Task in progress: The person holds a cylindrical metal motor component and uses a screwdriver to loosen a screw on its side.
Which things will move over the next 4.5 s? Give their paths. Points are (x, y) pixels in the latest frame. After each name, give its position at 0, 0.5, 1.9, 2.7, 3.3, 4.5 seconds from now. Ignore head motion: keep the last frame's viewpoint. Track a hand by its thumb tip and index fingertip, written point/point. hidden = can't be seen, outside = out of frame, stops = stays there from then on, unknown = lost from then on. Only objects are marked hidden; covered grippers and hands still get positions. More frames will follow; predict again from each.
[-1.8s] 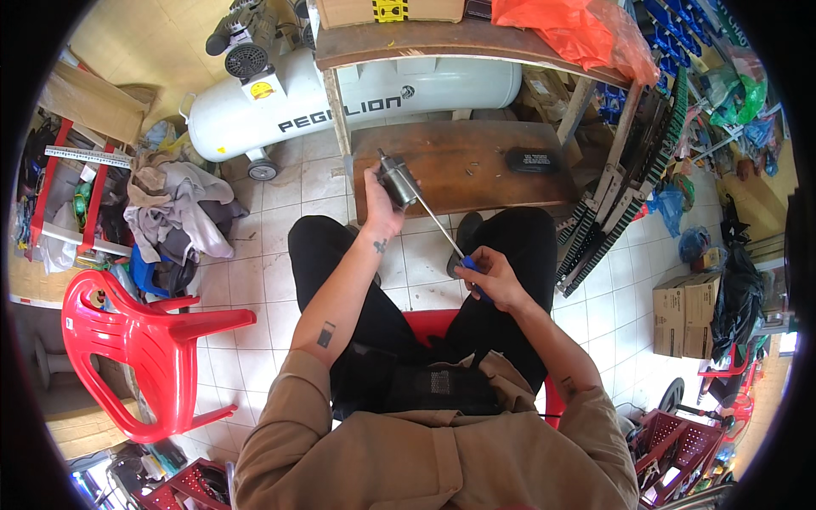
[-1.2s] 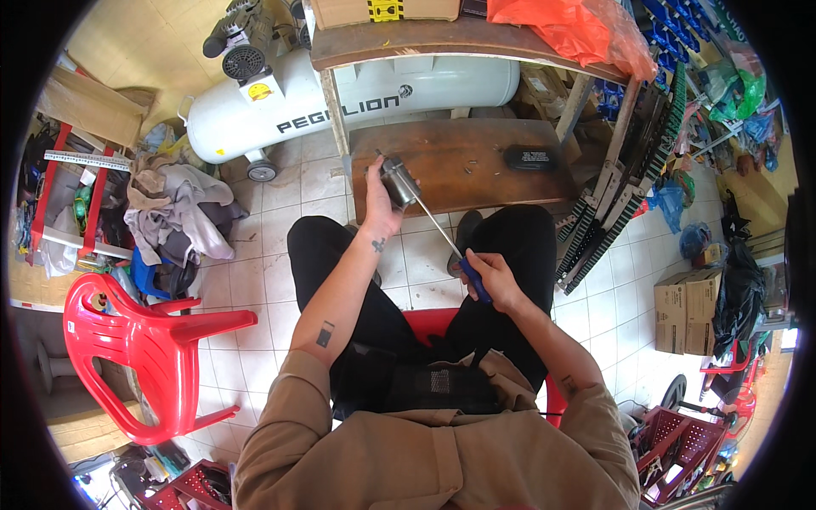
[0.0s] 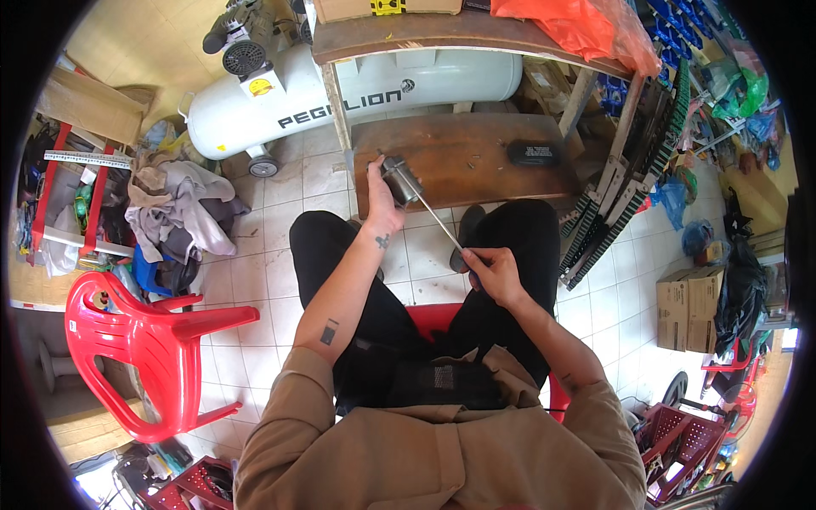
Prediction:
cylindrical metal motor: (400, 181) (391, 180) (408, 183) (411, 181) (417, 183) (420, 183)
long blue-handled screwdriver: (446, 231) (446, 227) (443, 155) stops
small metal screw: (474, 161) (474, 161) hidden (429, 169) stops
left hand: (380, 156)/(400, 162) (369, 156)/(389, 158) (392, 159)/(419, 169) (396, 158)/(415, 164) (406, 159)/(413, 164) (406, 161)/(408, 164)
right hand: (464, 253)/(461, 262) (470, 254)/(470, 252) (471, 165)/(477, 163) (434, 173)/(435, 171) (434, 175)/(438, 173) (433, 172)/(441, 162)

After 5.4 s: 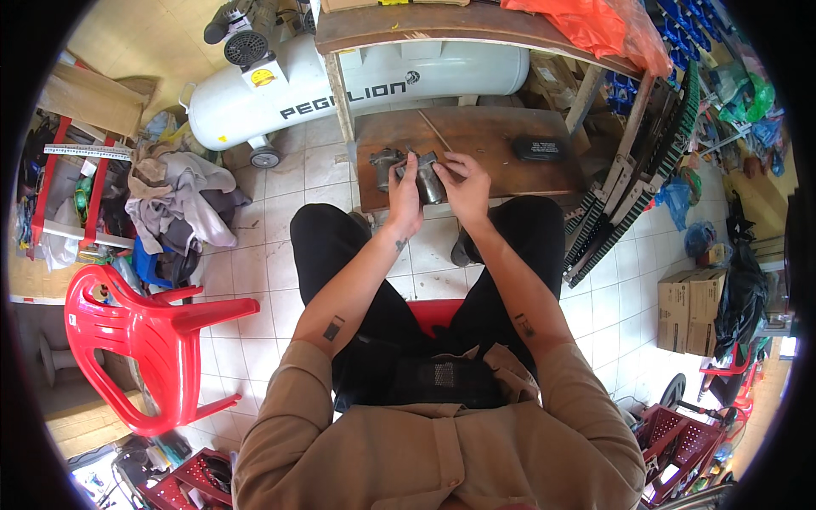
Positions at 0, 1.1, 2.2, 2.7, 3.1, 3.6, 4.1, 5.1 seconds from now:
cylindrical metal motor: (423, 177) (423, 177) (422, 178) (421, 178) (421, 178) (420, 178) (412, 169) (395, 162)
long blue-handled screwdriver: (449, 147) (449, 147) (449, 147) (449, 147) (449, 147) (449, 147) (455, 148) (449, 205)
left hand: (409, 155)/(412, 159) (407, 154)/(411, 159) (407, 156)/(408, 158) (407, 156)/(408, 158) (408, 156)/(408, 158) (408, 155)/(409, 158) (398, 147)/(406, 150) (372, 146)/(395, 146)
right hand: (437, 166)/(446, 157) (437, 165)/(448, 151) (437, 164)/(451, 150) (438, 164)/(451, 149) (438, 164)/(451, 148) (438, 163)/(452, 150) (469, 177)/(484, 167) (479, 245)/(487, 240)

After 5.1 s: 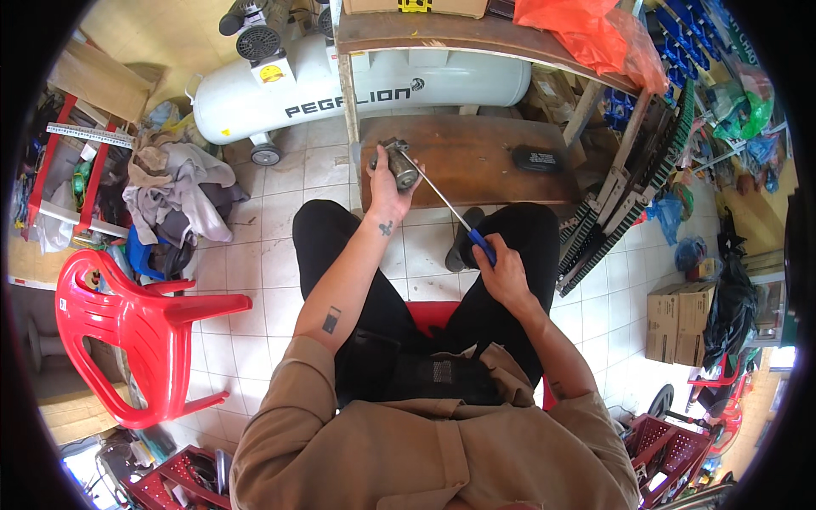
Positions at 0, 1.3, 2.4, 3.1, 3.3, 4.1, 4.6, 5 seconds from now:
long blue-handled screwdriver: (451, 208) (453, 208) (455, 217) stops
left hand: (377, 148)/(400, 149) (380, 145)/(381, 148) (397, 145)/(393, 141) (400, 146)/(397, 143) stops
right hand: (477, 248)/(485, 244) (477, 249)/(487, 245) (480, 245)/(464, 261) (479, 240)/(462, 257) (479, 244)/(471, 257) (473, 246)/(466, 258) stops

